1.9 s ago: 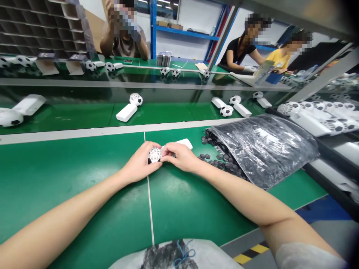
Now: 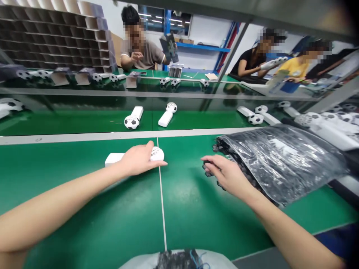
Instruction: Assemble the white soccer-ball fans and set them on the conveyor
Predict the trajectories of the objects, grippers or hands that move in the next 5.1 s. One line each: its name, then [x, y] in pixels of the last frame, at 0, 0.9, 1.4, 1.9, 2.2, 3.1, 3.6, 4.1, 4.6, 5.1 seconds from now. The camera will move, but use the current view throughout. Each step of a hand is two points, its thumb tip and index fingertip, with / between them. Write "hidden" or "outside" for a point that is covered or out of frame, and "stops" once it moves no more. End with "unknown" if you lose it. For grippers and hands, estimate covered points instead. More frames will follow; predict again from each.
white soccer-ball fan: [153, 155] [177, 170] [181, 171] [178, 169] [176, 167] [177, 167] [179, 169] [179, 167] [178, 166] [180, 164]
left hand: [164, 168]/[155, 153] [182, 182]/[179, 158] [177, 182]/[178, 160] [164, 169]/[180, 157] [163, 167]/[180, 156] [182, 178]/[179, 159] [179, 186]/[181, 162] [174, 183]/[184, 167] [182, 181]/[184, 169] [179, 182]/[183, 168]
right hand: [207, 164]/[202, 162] [179, 177]/[183, 172] [191, 168]/[191, 163] [207, 164]/[203, 162] [197, 172]/[193, 172] [179, 176]/[184, 173] [213, 162]/[211, 163] [212, 163]/[205, 163] [183, 176]/[183, 170] [198, 163]/[199, 163]

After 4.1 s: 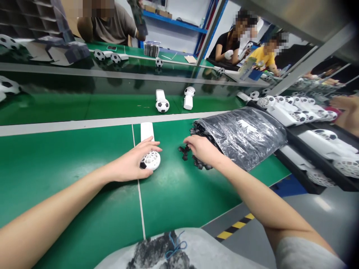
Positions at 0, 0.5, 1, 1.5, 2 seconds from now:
white soccer-ball fan: [149, 152] [149, 151] [150, 149] [145, 145] [145, 147]
left hand: [150, 169]/[161, 153] [159, 167]/[161, 154] [156, 168]/[160, 153] [144, 164]/[150, 147] [138, 164]/[147, 147]
right hand: [189, 146]/[183, 146] [160, 162]/[159, 155] [175, 147]/[176, 147] [189, 146]/[183, 146] [149, 156]/[149, 156]

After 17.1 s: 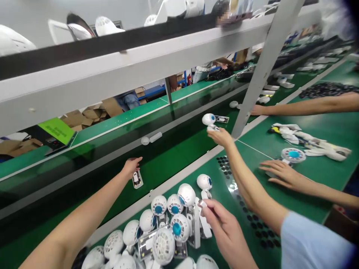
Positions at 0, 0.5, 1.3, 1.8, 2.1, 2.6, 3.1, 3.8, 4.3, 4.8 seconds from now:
white fan with blue hub: [137, 177] [140, 174] [144, 178] [164, 225] [169, 237] [172, 256] outside [146, 240] [237, 170] [261, 179]
white charging cable: [202, 204] [198, 209] [191, 217] outside outside outside outside hidden outside outside
left hand: [141, 156]/[140, 158] [146, 141]/[142, 140] [146, 166]/[152, 171] [180, 215]/[181, 208] [184, 225]/[186, 208] [191, 241]/[188, 219] [194, 258]/[190, 231] [158, 200]/[158, 196] [224, 156]/[223, 157] [211, 160]/[204, 155]

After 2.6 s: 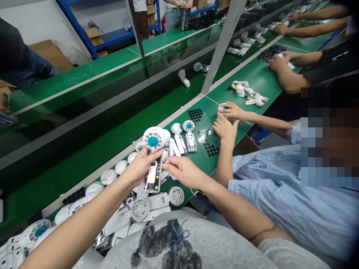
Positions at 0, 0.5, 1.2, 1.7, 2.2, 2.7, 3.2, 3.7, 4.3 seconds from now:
white fan with blue hub: [154, 158] [154, 165] [134, 149] [200, 112] [214, 115] stops
white fan with blue hub: [190, 135] [190, 135] [190, 135] [190, 135] [190, 135] [200, 131] [204, 119] [110, 186] [89, 196]
white charging cable: [164, 164] [163, 169] [210, 224] [206, 195] [204, 179] [198, 162] [202, 167] [154, 171] [143, 174]
left hand: [165, 150]/[164, 143] [168, 156]/[165, 149] [140, 138]/[139, 135] [193, 107]/[192, 109] [182, 112]/[177, 109] [200, 136]/[194, 126] [179, 122]/[171, 115] [156, 148]/[145, 137] [152, 156]/[139, 142]
right hand: [164, 165]/[167, 173] [164, 172]/[168, 180] [190, 183]/[192, 191] unknown

